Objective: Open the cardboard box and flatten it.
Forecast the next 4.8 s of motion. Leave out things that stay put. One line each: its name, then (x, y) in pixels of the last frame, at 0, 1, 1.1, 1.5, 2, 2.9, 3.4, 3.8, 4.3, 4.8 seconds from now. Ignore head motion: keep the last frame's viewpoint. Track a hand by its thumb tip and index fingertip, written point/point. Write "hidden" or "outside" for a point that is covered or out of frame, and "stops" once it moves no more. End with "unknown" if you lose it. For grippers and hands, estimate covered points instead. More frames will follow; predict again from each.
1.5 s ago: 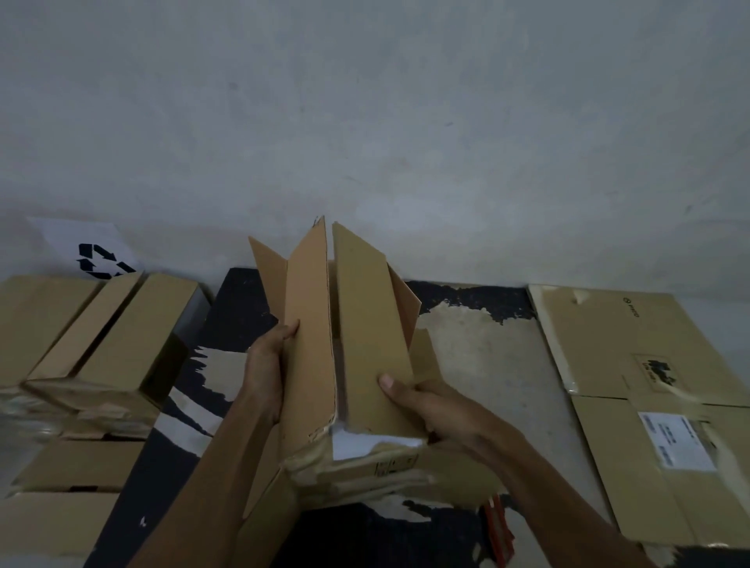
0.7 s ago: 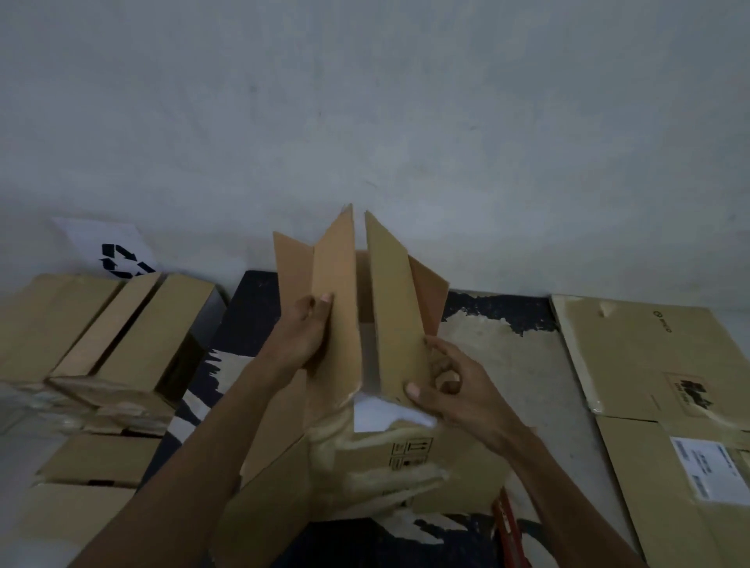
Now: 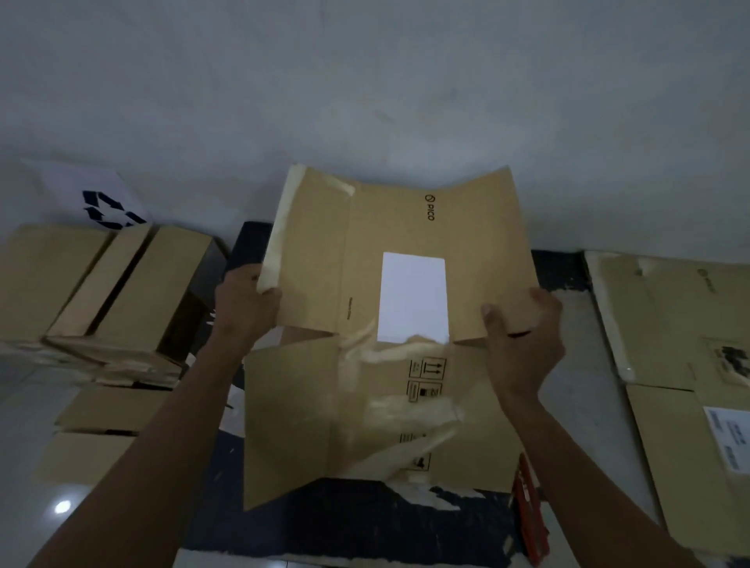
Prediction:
brown PICO cardboard box with white label: (393, 340) (384, 358) (384, 358) (383, 357) (382, 351) (380, 361) (383, 356) stops
left hand: (275, 288)/(272, 275) (368, 387)/(357, 354) (370, 402)/(358, 368) (368, 416)/(361, 390) (367, 438)/(360, 410) (373, 307)/(358, 284) (376, 312)/(359, 295) (380, 267)/(371, 242) (367, 260)/(352, 237) (314, 319)/(284, 304)
right hand: (490, 304)/(535, 287) (397, 407)/(412, 371) (399, 411)/(414, 376) (394, 429)/(411, 395) (384, 443)/(403, 416) (396, 339)/(411, 313) (391, 264)/(399, 244) (392, 267)/(402, 245) (401, 276)/(418, 250) (452, 304)/(485, 293)

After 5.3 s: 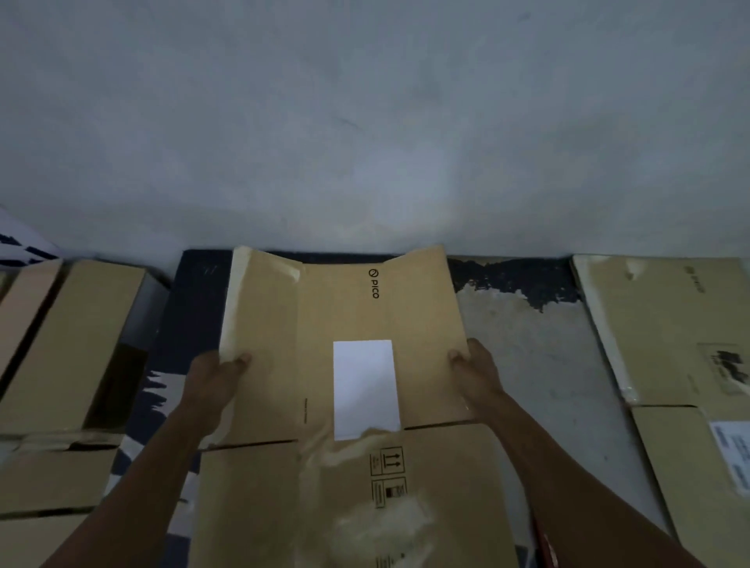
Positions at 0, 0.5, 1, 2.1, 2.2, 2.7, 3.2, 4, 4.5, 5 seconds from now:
brown PICO cardboard box with white label: (349, 422) (383, 403) (608, 462) (711, 428) (706, 422) (673, 404) (667, 404) (616, 317) stops
left hand: (247, 355)/(244, 360) (252, 316)/(256, 315) (570, 379)/(559, 373) (677, 358)/(654, 365) (672, 355)/(654, 362) (646, 341)/(611, 339) (626, 340)/(588, 334) (666, 498)/(648, 485) outside outside
right hand: (454, 349)/(455, 349) (561, 337)/(560, 334) outside outside outside outside outside outside/(723, 418) outside outside

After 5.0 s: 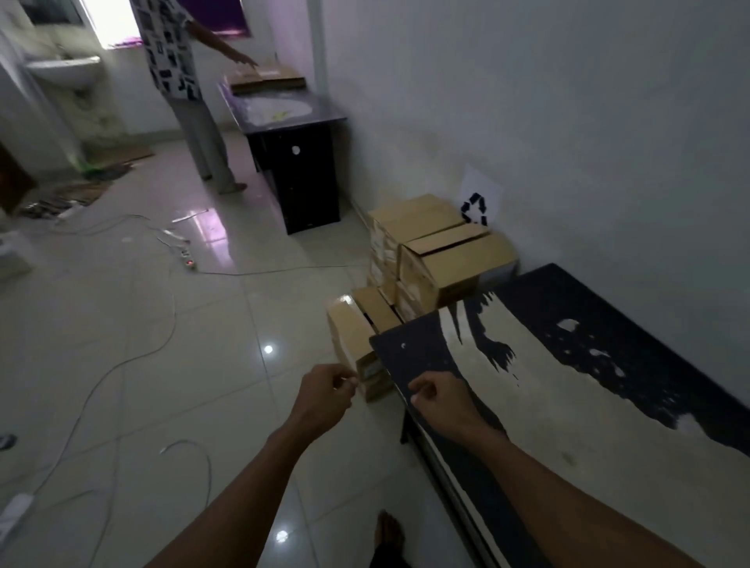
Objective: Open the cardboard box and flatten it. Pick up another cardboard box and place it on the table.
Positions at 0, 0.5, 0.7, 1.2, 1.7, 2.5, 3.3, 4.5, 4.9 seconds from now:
brown PICO cardboard box with white label: (361, 330) (361, 330) (361, 330) (361, 330) (366, 329) (359, 314) (417, 265) (549, 405) (548, 389)
left hand: (352, 376)/(357, 375) (310, 274)/(312, 277) (305, 254)/(308, 257) (302, 252)/(305, 254) (330, 299)/(328, 292) (326, 280)/(324, 275) (337, 157)/(365, 171) (578, 313)/(608, 294) (554, 308)/(533, 270)
right hand: (415, 398)/(409, 390) (357, 294)/(355, 290) (344, 279)/(345, 277) (330, 284)/(332, 280) (357, 334)/(372, 346) (351, 313)/(363, 317) (437, 245)/(453, 263) (621, 410)/(618, 447) (642, 430)/(622, 451)

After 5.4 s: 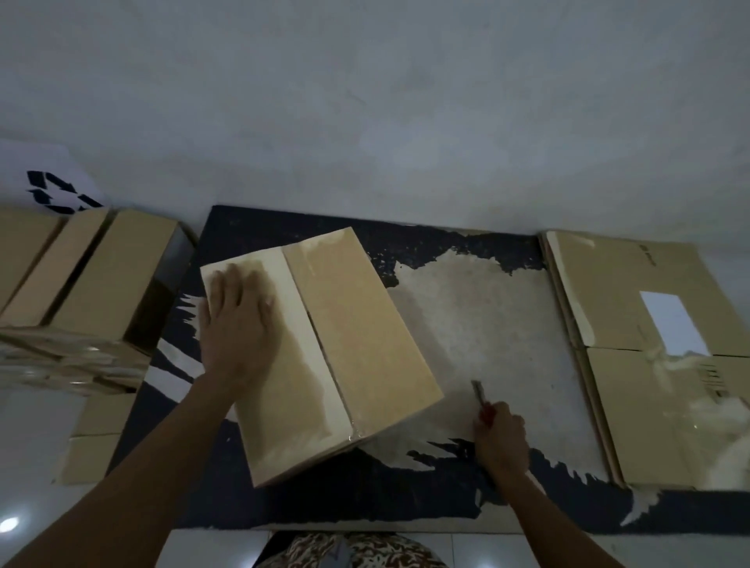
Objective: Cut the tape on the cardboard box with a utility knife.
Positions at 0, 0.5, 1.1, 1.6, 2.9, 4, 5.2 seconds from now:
red utility knife: (487, 416) (315, 298) hidden hidden hidden (389, 471) (409, 454)
left hand: (267, 298)/(248, 268) (266, 296)/(244, 265) (264, 290)/(245, 265) (267, 298)/(245, 268) (294, 350)/(275, 312) (331, 447)/(310, 376) (323, 440)/(309, 375)
right hand: (481, 421)/(490, 420) (313, 285)/(302, 252) (279, 276)/(281, 233) (295, 305)/(289, 271) (367, 491)/(354, 401) (396, 471)/(388, 443) (380, 447)/(360, 425)

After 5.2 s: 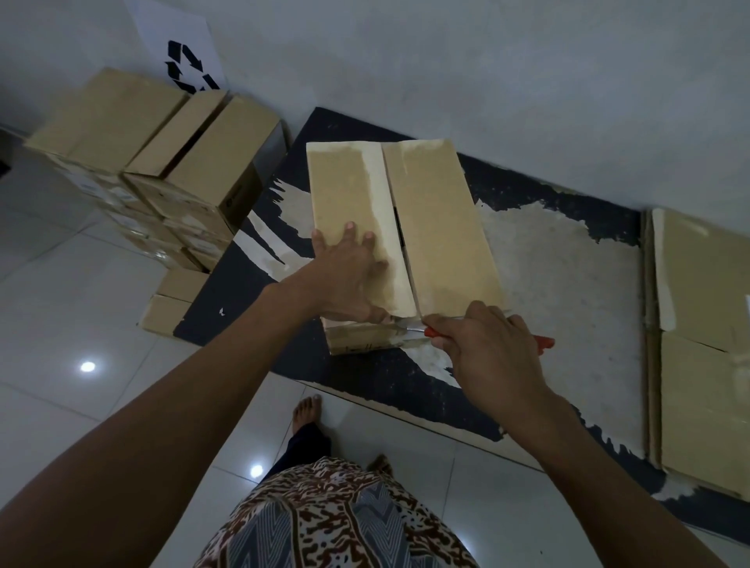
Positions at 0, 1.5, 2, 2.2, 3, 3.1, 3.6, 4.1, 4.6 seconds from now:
brown PICO cardboard box with white label: (401, 240) (402, 239) (404, 243) (406, 241) (412, 256) (419, 240) (450, 233) (440, 230) (440, 229)
red utility knife: (469, 336) (490, 355) (511, 334) (523, 293) (521, 276) (514, 286) (503, 288) (505, 309) (486, 344)
left hand: (385, 315)/(383, 261) (444, 248)/(410, 262) (430, 257)/(401, 270) (419, 251)/(397, 230) (352, 208)/(320, 189) (354, 216)/(317, 162) (404, 269)/(371, 266) (409, 310)/(399, 263) (417, 308)/(388, 274)
right hand: (438, 331)/(424, 310) (460, 350)/(457, 323) (477, 328)/(490, 347) (486, 281)/(502, 294) (501, 273)/(532, 252) (495, 283)/(531, 260) (461, 283)/(515, 269) (478, 305)/(492, 326) (442, 324)/(459, 334)

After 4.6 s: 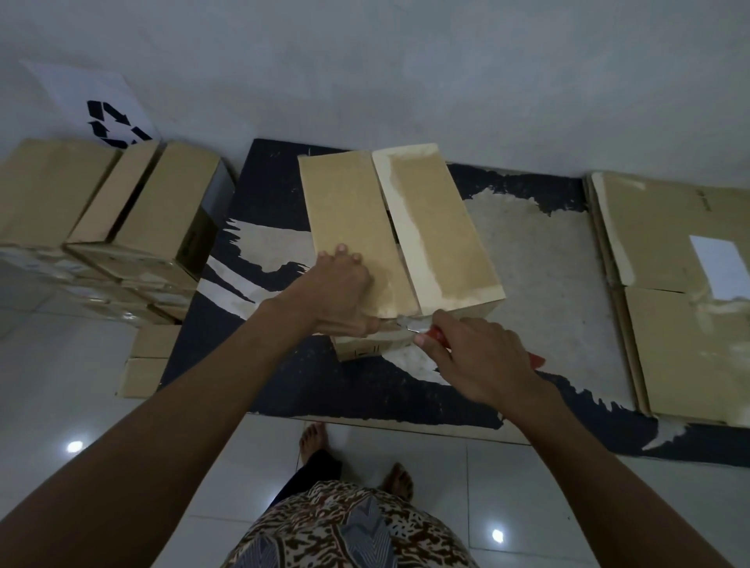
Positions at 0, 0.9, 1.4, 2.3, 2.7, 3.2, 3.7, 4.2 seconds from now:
brown PICO cardboard box with white label: (396, 240) (396, 245) (396, 243) (395, 244) (397, 243) (405, 241) (383, 251) (368, 245)
red utility knife: (463, 342) (476, 342) (495, 351) (480, 357) (485, 357) (514, 384) (501, 385) (501, 385)
left hand: (389, 322)/(357, 293) (383, 325)/(351, 301) (444, 264)/(409, 265) (434, 247)/(410, 255) (451, 241)/(434, 249) (448, 236)/(411, 278) (254, 313)/(264, 280) (376, 248)/(360, 223)
right hand: (417, 332)/(436, 336) (426, 329)/(451, 340) (447, 331)/(471, 345) (430, 326)/(449, 340) (436, 329)/(457, 339) (513, 333)/(503, 353) (503, 325)/(501, 334) (437, 270)/(451, 227)

